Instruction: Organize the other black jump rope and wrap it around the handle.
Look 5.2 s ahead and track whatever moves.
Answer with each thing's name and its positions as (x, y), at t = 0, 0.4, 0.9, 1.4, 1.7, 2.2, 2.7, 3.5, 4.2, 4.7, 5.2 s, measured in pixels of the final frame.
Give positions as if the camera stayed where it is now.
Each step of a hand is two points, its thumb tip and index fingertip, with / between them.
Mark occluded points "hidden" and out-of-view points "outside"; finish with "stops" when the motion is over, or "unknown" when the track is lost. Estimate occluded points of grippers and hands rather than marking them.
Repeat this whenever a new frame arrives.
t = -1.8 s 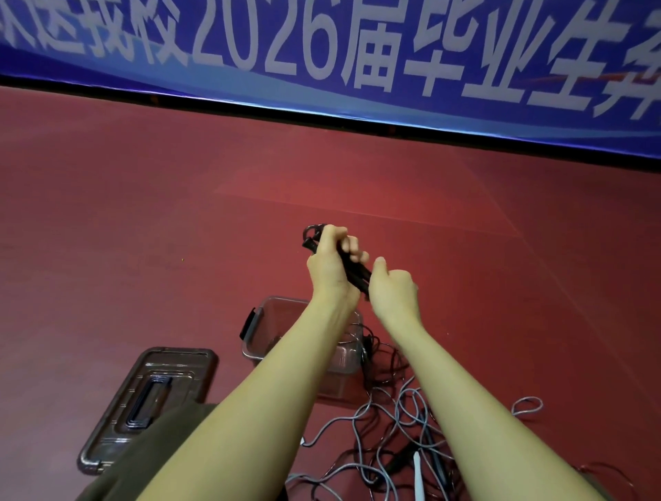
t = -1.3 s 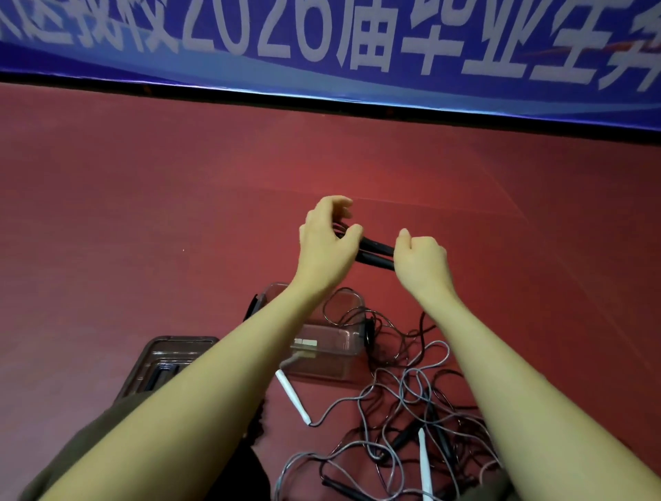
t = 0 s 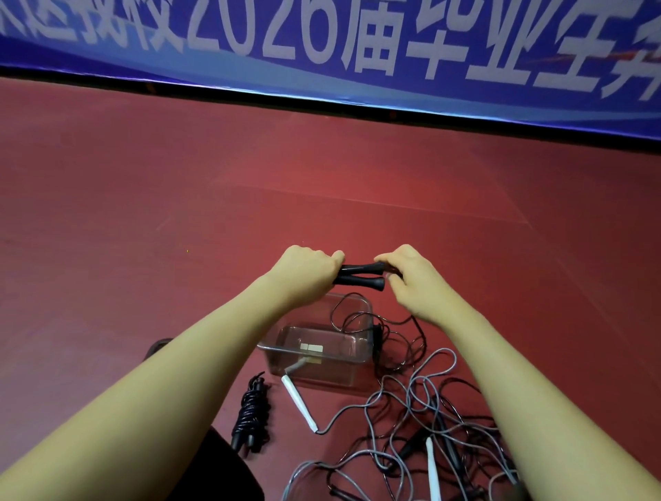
black jump rope: (353, 275) (355, 267) (355, 257) (350, 260) (363, 286) (374, 251) (350, 256) (389, 295) (348, 247) (367, 297) (381, 286)
left hand: (328, 264)/(328, 258) (336, 260)/(337, 256) (348, 257)/(334, 254) (330, 257)/(321, 255) (345, 280)/(340, 272) (360, 249)/(351, 241) (323, 260)/(321, 255) (366, 289)/(367, 282) (319, 254)/(318, 247) (345, 275)/(353, 267) (362, 278)/(361, 268)
right hand: (391, 271)/(372, 259) (398, 255)/(385, 252) (392, 263)/(394, 275) (399, 255)/(382, 243) (380, 253)/(389, 251) (388, 267)/(381, 276) (380, 289)/(374, 296) (378, 256)/(390, 270) (350, 295)/(367, 305) (367, 246)/(375, 253) (372, 244)/(398, 271)

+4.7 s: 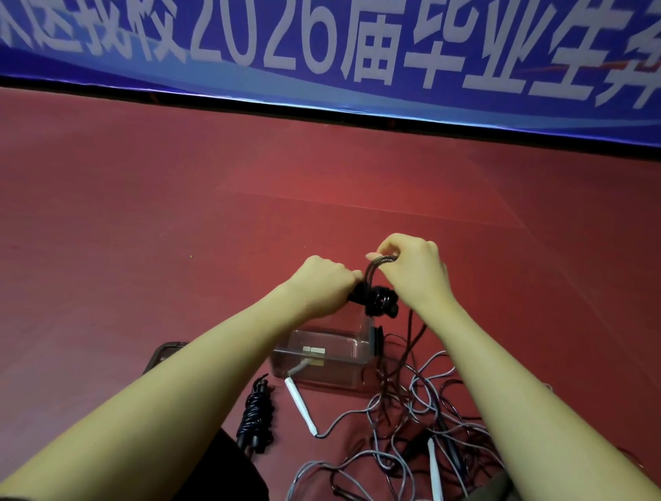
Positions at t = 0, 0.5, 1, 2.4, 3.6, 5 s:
black jump rope: (370, 296) (383, 285) (353, 232) (382, 255) (364, 295) (348, 279)
left hand: (348, 276)/(355, 269) (365, 278)/(364, 268) (332, 243)/(327, 242) (377, 265)/(368, 265) (335, 277)/(336, 276) (320, 278)/(319, 274)
right hand: (369, 247)/(376, 254) (374, 246)/(399, 271) (355, 276)/(367, 292) (399, 262)/(406, 276) (358, 251)/(375, 255) (362, 283)/(352, 282)

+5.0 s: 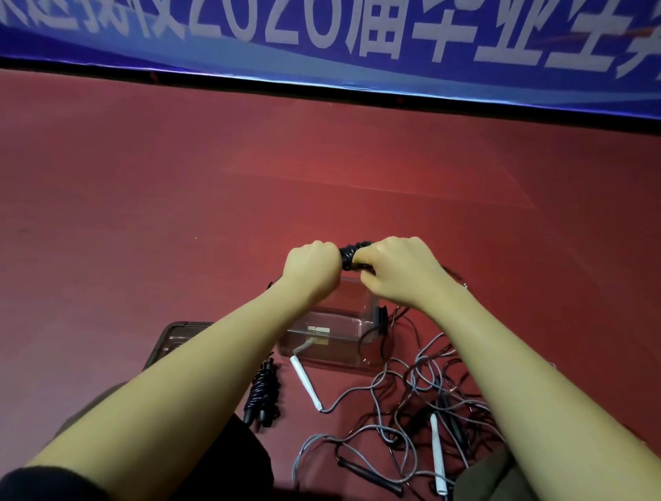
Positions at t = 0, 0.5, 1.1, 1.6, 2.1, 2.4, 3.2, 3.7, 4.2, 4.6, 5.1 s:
black jump rope: (351, 257) (359, 270) (381, 294) (365, 220) (346, 251) (351, 274) (381, 237) (343, 226) (356, 268) (362, 281) (377, 294)
left hand: (323, 256)/(322, 253) (339, 254)/(330, 251) (371, 273)/(354, 273) (359, 242)/(347, 235) (320, 255)/(319, 243) (338, 265)/(326, 263) (385, 259)/(374, 243) (324, 240)/(315, 228) (340, 260)/(338, 260) (336, 267)/(332, 262) (356, 295)/(349, 283)
right hand: (365, 260)/(355, 260) (377, 256)/(369, 256) (376, 251)/(399, 276) (364, 279)/(375, 291) (371, 284)/(379, 287) (368, 253)/(361, 246) (392, 252)/(397, 255) (372, 276)/(377, 280) (372, 248)/(373, 242) (375, 255)/(367, 256) (388, 249)/(374, 247)

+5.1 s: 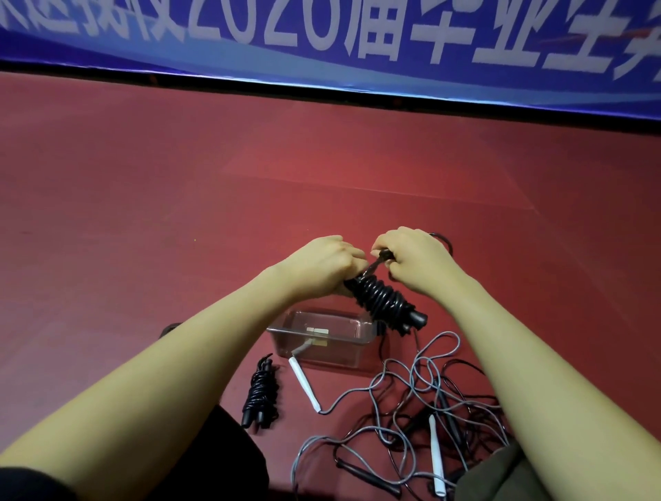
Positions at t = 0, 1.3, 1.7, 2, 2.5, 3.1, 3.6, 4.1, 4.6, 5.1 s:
black jump rope: (374, 294) (344, 236) (342, 270) (347, 259) (362, 234) (344, 228) (342, 228) (347, 219) (349, 218) (353, 230)
left hand: (353, 296)/(346, 284) (311, 240)/(313, 228) (323, 252)/(328, 249) (303, 269)/(321, 255) (347, 241)/(347, 205) (334, 241)/(331, 217) (323, 241)/(326, 222) (331, 226)/(332, 203) (327, 226)/(331, 204) (328, 235)/(338, 210)
right hand: (384, 250)/(371, 247) (361, 267)/(363, 261) (349, 278)/(358, 260) (359, 273)/(366, 263) (365, 221)/(382, 242) (350, 231)/(350, 238) (364, 251)/(356, 223) (362, 248)/(361, 229) (365, 251)/(357, 231) (359, 244)/(360, 262)

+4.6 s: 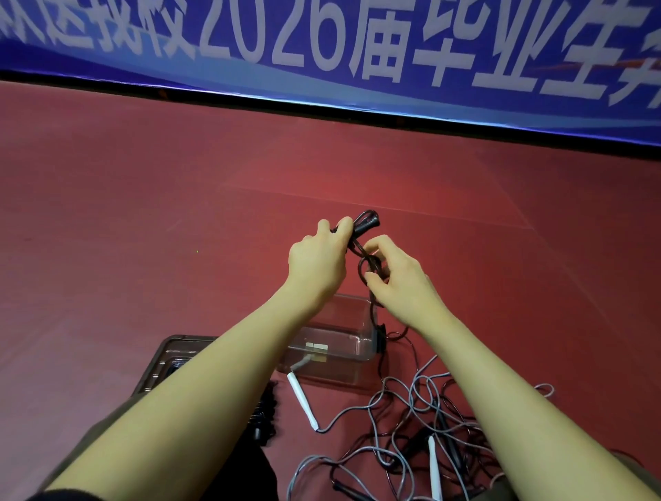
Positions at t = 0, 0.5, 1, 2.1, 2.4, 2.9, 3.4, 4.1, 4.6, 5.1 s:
black jump rope: (353, 238) (356, 249) (353, 243) (354, 242) (368, 266) (362, 318) (362, 282) (345, 243) (340, 249) (351, 251)
left hand: (332, 245)/(336, 223) (332, 253)/(342, 229) (334, 248)/(336, 227) (346, 254)/(339, 241) (361, 289)/(361, 270) (345, 326)/(354, 308) (343, 289)/(350, 269) (315, 258)/(324, 232) (311, 260)/(320, 237) (319, 262)/(331, 237)
right hand: (368, 270)/(361, 251) (362, 263)/(363, 280) (367, 259)/(367, 280) (374, 279)/(387, 290) (385, 278)/(387, 290) (399, 300)/(395, 296) (373, 275)/(378, 271) (411, 244)/(410, 246) (391, 254)/(385, 249) (373, 256)/(370, 258)

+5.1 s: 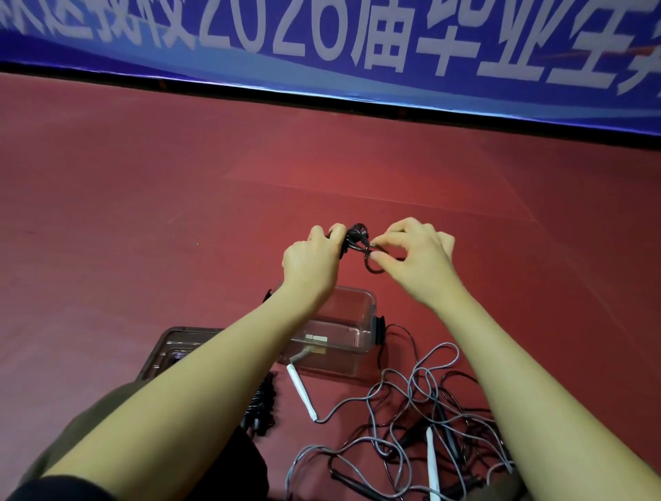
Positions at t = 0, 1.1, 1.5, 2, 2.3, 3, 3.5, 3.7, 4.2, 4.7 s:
black jump rope: (348, 242) (367, 253) (359, 251) (334, 247) (332, 241) (347, 226) (344, 229) (343, 230) (353, 236) (347, 231)
left hand: (316, 254)/(328, 227) (332, 260)/(351, 231) (337, 254)/(343, 238) (309, 255)/(316, 239) (309, 249)/(314, 229) (326, 237)/(328, 211) (319, 240)/(323, 214) (316, 240)/(322, 214) (328, 239)/(336, 211) (324, 237)/(329, 211)
right hand: (370, 247)/(367, 249) (410, 245)/(403, 224) (373, 251)/(378, 254) (360, 248)/(362, 253) (364, 242)/(401, 269) (397, 260)/(368, 234) (381, 252)/(365, 255) (382, 235)/(353, 250) (353, 233)/(358, 274) (355, 285)/(337, 259)

